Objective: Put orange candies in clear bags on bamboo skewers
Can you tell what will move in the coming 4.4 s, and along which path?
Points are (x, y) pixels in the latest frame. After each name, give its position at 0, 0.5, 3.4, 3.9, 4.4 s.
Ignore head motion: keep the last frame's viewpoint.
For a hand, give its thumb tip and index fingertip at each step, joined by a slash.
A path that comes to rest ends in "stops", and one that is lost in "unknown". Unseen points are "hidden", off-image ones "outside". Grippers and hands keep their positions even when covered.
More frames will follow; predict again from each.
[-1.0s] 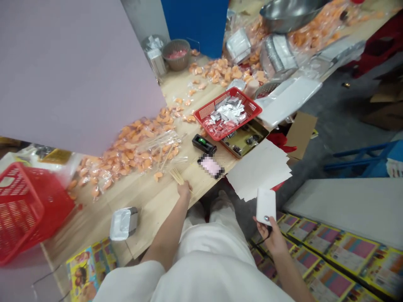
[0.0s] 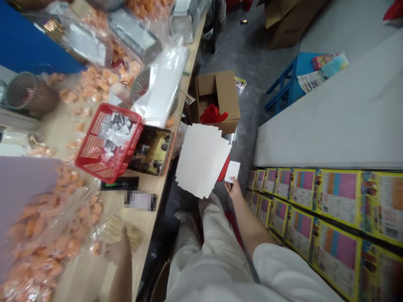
left hand: (125, 226)/(107, 235) (186, 203)/(183, 201) unknown
right hand: (233, 178)/(230, 178) (231, 178)/(231, 180) (219, 171)/(222, 163) (214, 170)/(217, 162) (216, 172)/(219, 167)

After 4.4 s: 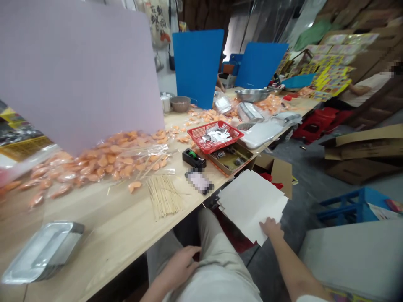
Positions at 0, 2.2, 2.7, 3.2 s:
large clear pack of plastic bags: hidden (281, 99) (283, 78) (166, 158)
right hand: (262, 221)/(266, 220) (287, 101)/(285, 102) (296, 86)/(293, 89) (197, 158)/(188, 163)

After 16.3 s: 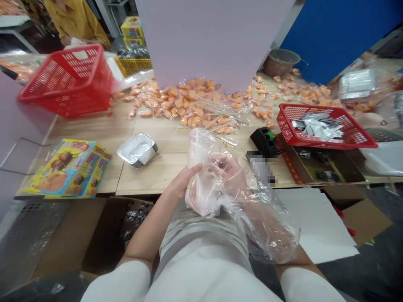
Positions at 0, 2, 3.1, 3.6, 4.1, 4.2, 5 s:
large clear pack of plastic bags: (211, 178) (206, 180) (209, 180) (210, 176) (199, 170) (197, 166) (203, 162)
small clear plastic bag: hidden hidden hidden hidden hidden (252, 154) (290, 117)
left hand: (204, 164)/(210, 163) (201, 170)/(207, 169) (203, 172)/(209, 178) (193, 171)/(198, 174) (175, 163)/(180, 167) (169, 163)/(176, 163) (190, 137)/(180, 115)

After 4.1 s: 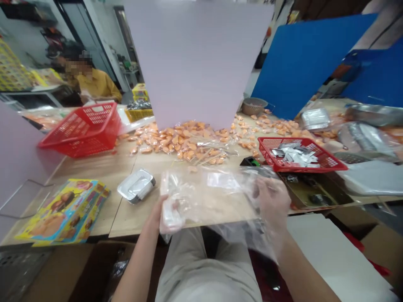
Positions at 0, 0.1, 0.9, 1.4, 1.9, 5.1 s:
small clear plastic bag: hidden (238, 184) (254, 157) (225, 158) (119, 209) hidden
left hand: (172, 196)/(176, 200) (166, 196)/(173, 196) (184, 173)/(175, 155) (236, 165)/(239, 160) (128, 209)/(133, 203) (175, 188)/(175, 190)

